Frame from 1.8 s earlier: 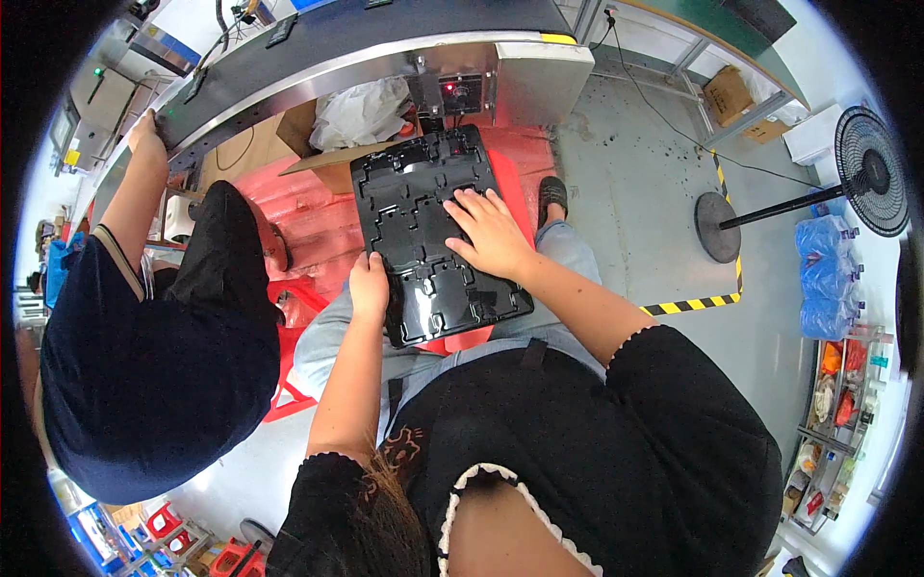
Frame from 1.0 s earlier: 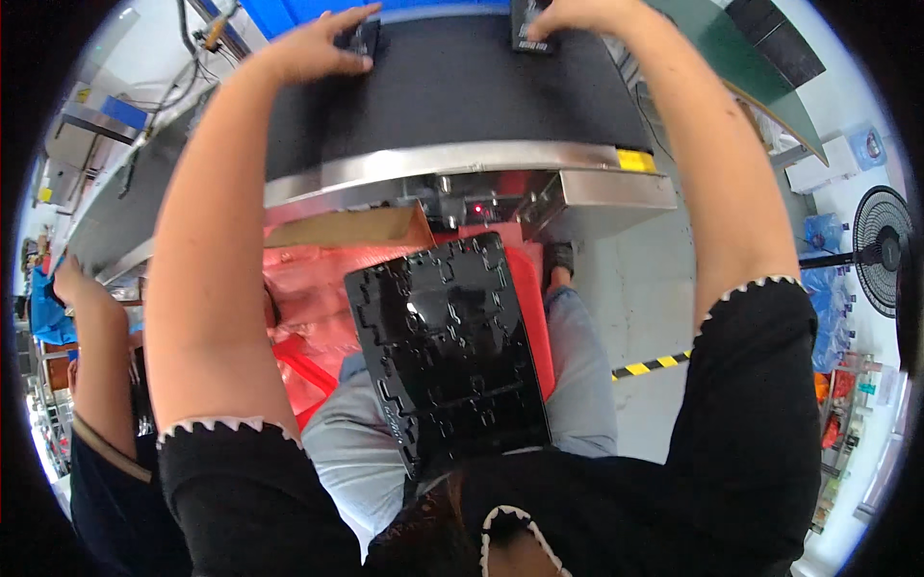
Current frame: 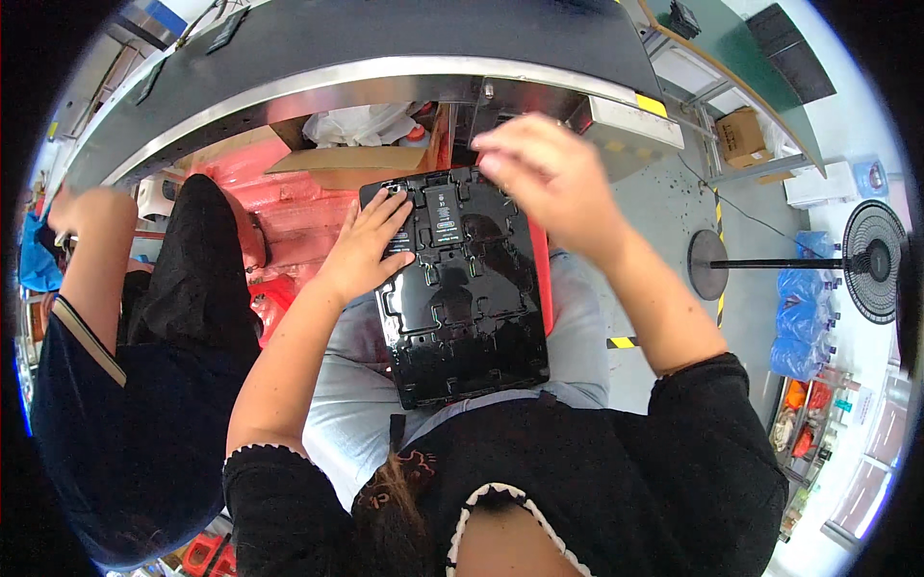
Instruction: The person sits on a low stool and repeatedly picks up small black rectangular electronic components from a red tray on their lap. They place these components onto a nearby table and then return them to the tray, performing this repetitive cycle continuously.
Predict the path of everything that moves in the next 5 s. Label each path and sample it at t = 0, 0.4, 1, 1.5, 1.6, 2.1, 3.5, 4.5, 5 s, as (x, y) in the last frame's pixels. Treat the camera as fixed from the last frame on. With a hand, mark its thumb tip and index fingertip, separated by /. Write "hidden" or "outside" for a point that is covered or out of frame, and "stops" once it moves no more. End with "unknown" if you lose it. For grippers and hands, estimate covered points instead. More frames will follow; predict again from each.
black phone battery: hidden hidden (529, 10) (486, 211) stops
black phone battery: (225, 33) (225, 33) outside outside outside (408, 291) (416, 294) stops
left hand: (405, 262)/(409, 198) (412, 247)/(401, 204) (348, 8)/outside (430, 13)/outside (425, 21)/outside (411, 320)/(406, 260) (413, 2)/outside (453, 297)/(462, 243) (479, 296)/(485, 259)
right hand: (490, 161)/(486, 143) outside (560, 11)/outside (480, 214)/(481, 178) (476, 248)/(476, 210) (490, 259)/(481, 233) (516, 261)/(504, 247) (518, 301)/(499, 261) (566, 2)/outside

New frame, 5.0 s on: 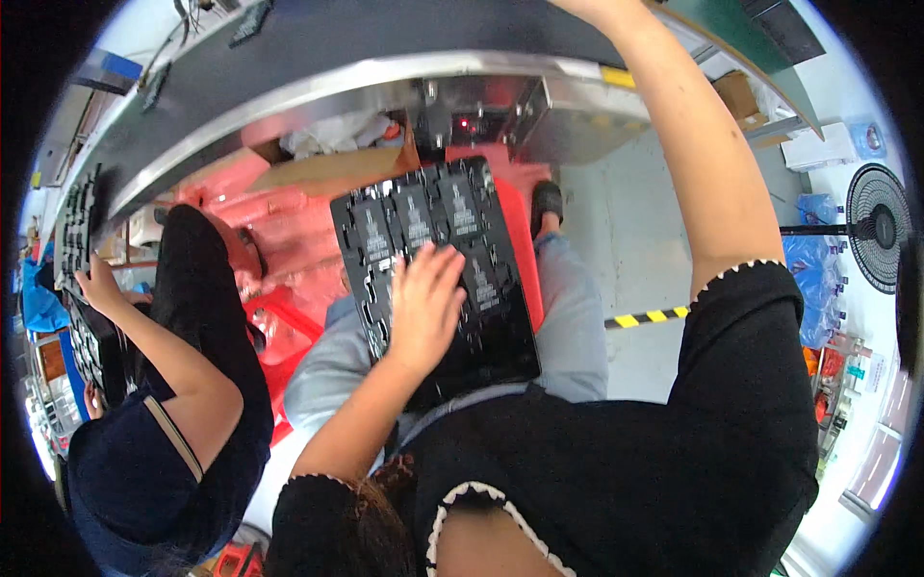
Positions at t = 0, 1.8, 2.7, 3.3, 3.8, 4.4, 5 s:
black plastic tray: (436, 281) (436, 281) (436, 281) (436, 281) (434, 292) (435, 283) (434, 303)
black plastic tray: hidden hidden hidden hidden hidden (551, 113) (549, 304)
left hand: (457, 296)/(457, 259) (417, 398)/(416, 352) (449, 385)/(447, 331) (448, 309)/(444, 305) (435, 357)/(427, 334) (410, 363)/(406, 325) (403, 353)/(395, 329)
right hand: outside (478, 221)/(461, 194) (591, 35)/outside (508, 359)/(488, 310) (539, 289)/(537, 240) (581, 263)/(552, 207) (516, 449)/(492, 442)

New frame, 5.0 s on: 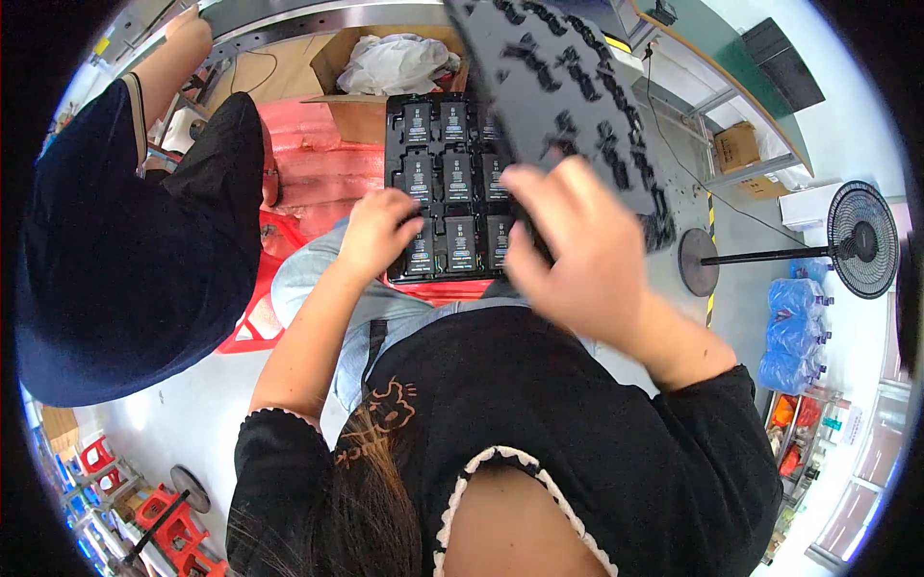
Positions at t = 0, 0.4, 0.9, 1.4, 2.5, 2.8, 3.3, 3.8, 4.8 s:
black plastic tray: (566, 123) (446, 200) (447, 204) (455, 176) (455, 176) (455, 176) (455, 176) (451, 189) (459, 197)
black phone battery: hidden outside outside (621, 3) (454, 120) stops
black phone battery: hidden outside outside outside (412, 124) stops
black phone battery: hidden outside outside outside outside outside (496, 85) (493, 122) (493, 122)
left hand: (414, 227)/(415, 200) (381, 199)/(370, 188) (394, 201)/(380, 184) outside (403, 155)/(412, 115) (421, 149)/(429, 111) (450, 145)/(452, 122) (387, 211)/(367, 194) (395, 221)/(391, 211)
right hand: (529, 228)/(516, 181) (403, 195)/(404, 154) (591, 6)/outside (618, 24)/outside outside outside (498, 128)/(488, 64) (491, 158)/(489, 130) (519, 198)/(526, 186)

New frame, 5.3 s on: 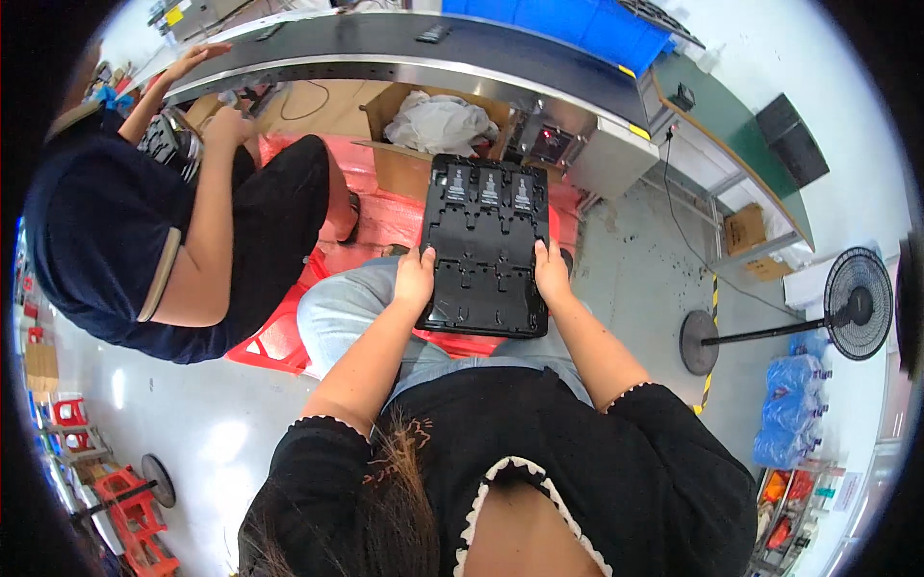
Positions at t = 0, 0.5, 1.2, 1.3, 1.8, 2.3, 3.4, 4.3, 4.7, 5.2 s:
black phone battery: (433, 33) (433, 33) (433, 33) (582, 39) (601, 52) (447, 219) (448, 233) hidden hidden (453, 234)
black phone battery: (269, 32) (269, 32) hidden hidden hidden hidden hidden (538, 60) (566, 67) (496, 229)
left hand: (431, 249)/(421, 249) (445, 283)/(438, 264) (417, 287)/(386, 252) (420, 299)/(394, 259) (361, 290)/(338, 265) (355, 286)/(335, 265) (356, 287)/(335, 268) (481, 250)/(480, 220) (470, 251)/(468, 224) (472, 275)/(469, 243)
right hand: (539, 241)/(546, 239) (537, 290)/(537, 292) (580, 105)/(578, 97) (579, 73)/(580, 45) (631, 75)/(633, 72) (454, 225)/(451, 209) (464, 233)/(460, 221) (539, 69)/(539, 49) (574, 63)/(570, 55) (498, 223)/(491, 212)

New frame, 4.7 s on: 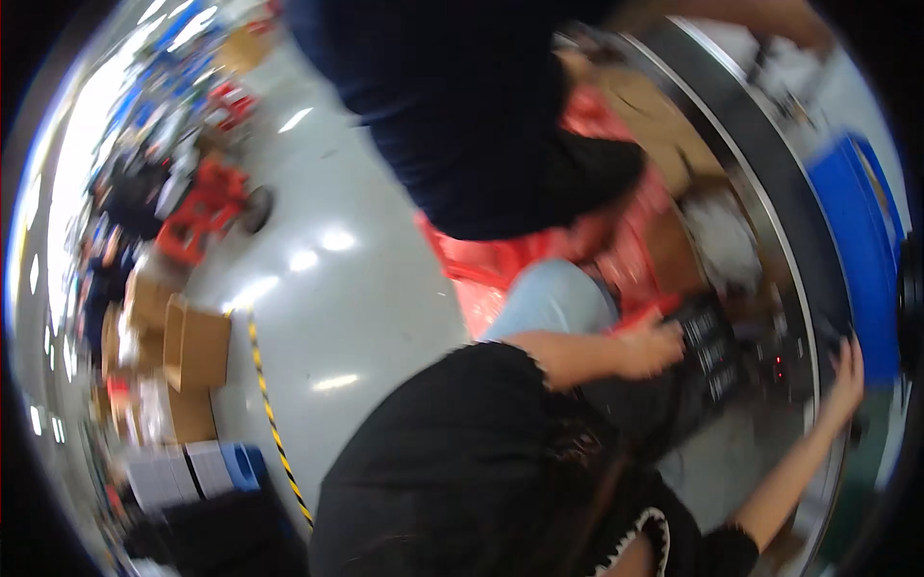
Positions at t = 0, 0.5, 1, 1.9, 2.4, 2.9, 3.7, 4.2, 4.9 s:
black phone battery: (833, 343) (689, 387) (676, 393) stops
left hand: (652, 367)/(671, 348) (636, 386)/(659, 364) (627, 404)/(656, 387) (639, 363)/(650, 324) (635, 343)/(633, 311) (598, 359)/(609, 330) (587, 373)/(597, 335) (591, 372)/(596, 335) (594, 381)/(605, 338)
right hand: (838, 335)/(841, 322) (688, 377)/(693, 364) (687, 394)/(703, 388) (671, 400)/(688, 391) (668, 397)/(686, 390) (660, 409)/(682, 419) (646, 428)/(660, 430) (641, 423)/(660, 428) (646, 423)/(659, 421)

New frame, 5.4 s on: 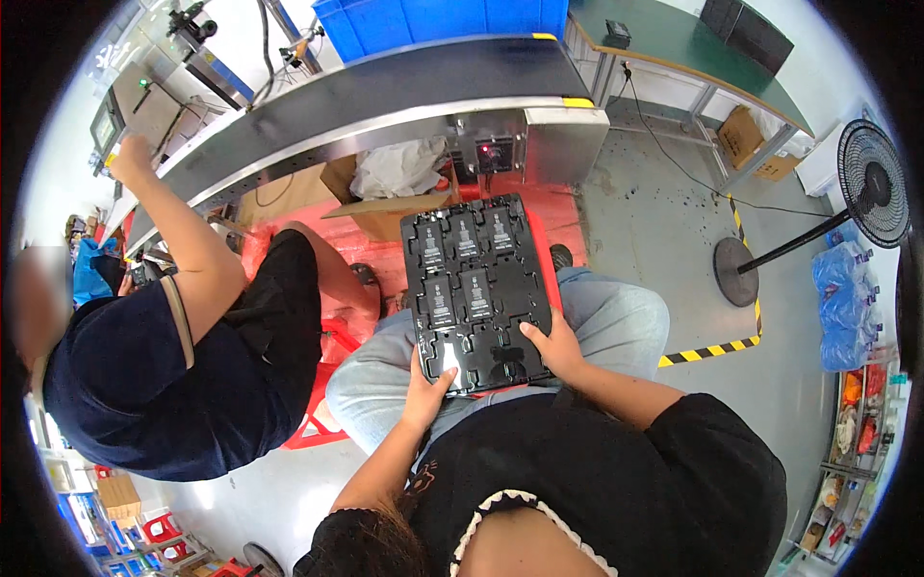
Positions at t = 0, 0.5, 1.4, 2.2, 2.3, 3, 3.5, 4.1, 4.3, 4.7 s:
black phone battery: hidden hidden (269, 128) (357, 91) (369, 89) (496, 267) (515, 284) (508, 285) stops
black phone battery: hidden hidden hidden (195, 155) (195, 155) (195, 155) (195, 155) (195, 155) (195, 155) (380, 59)
left hand: (455, 371)/(425, 342) (422, 290)/(404, 276) (442, 287)/(405, 272) (463, 285)/(417, 272) (462, 288)/(416, 274) (454, 283)/(409, 268) (452, 282)/(408, 268) (454, 285)/(410, 270) stops
right hand: (524, 327)/(540, 307) (526, 265)/(539, 264) (517, 272)/(535, 262) (373, 101)/(347, 67) (389, 100)/(372, 74) (529, 292)/(497, 239) (524, 293)/(520, 263) (457, 188)/(454, 170) (381, 94)/(383, 81) (383, 74)/(383, 42)

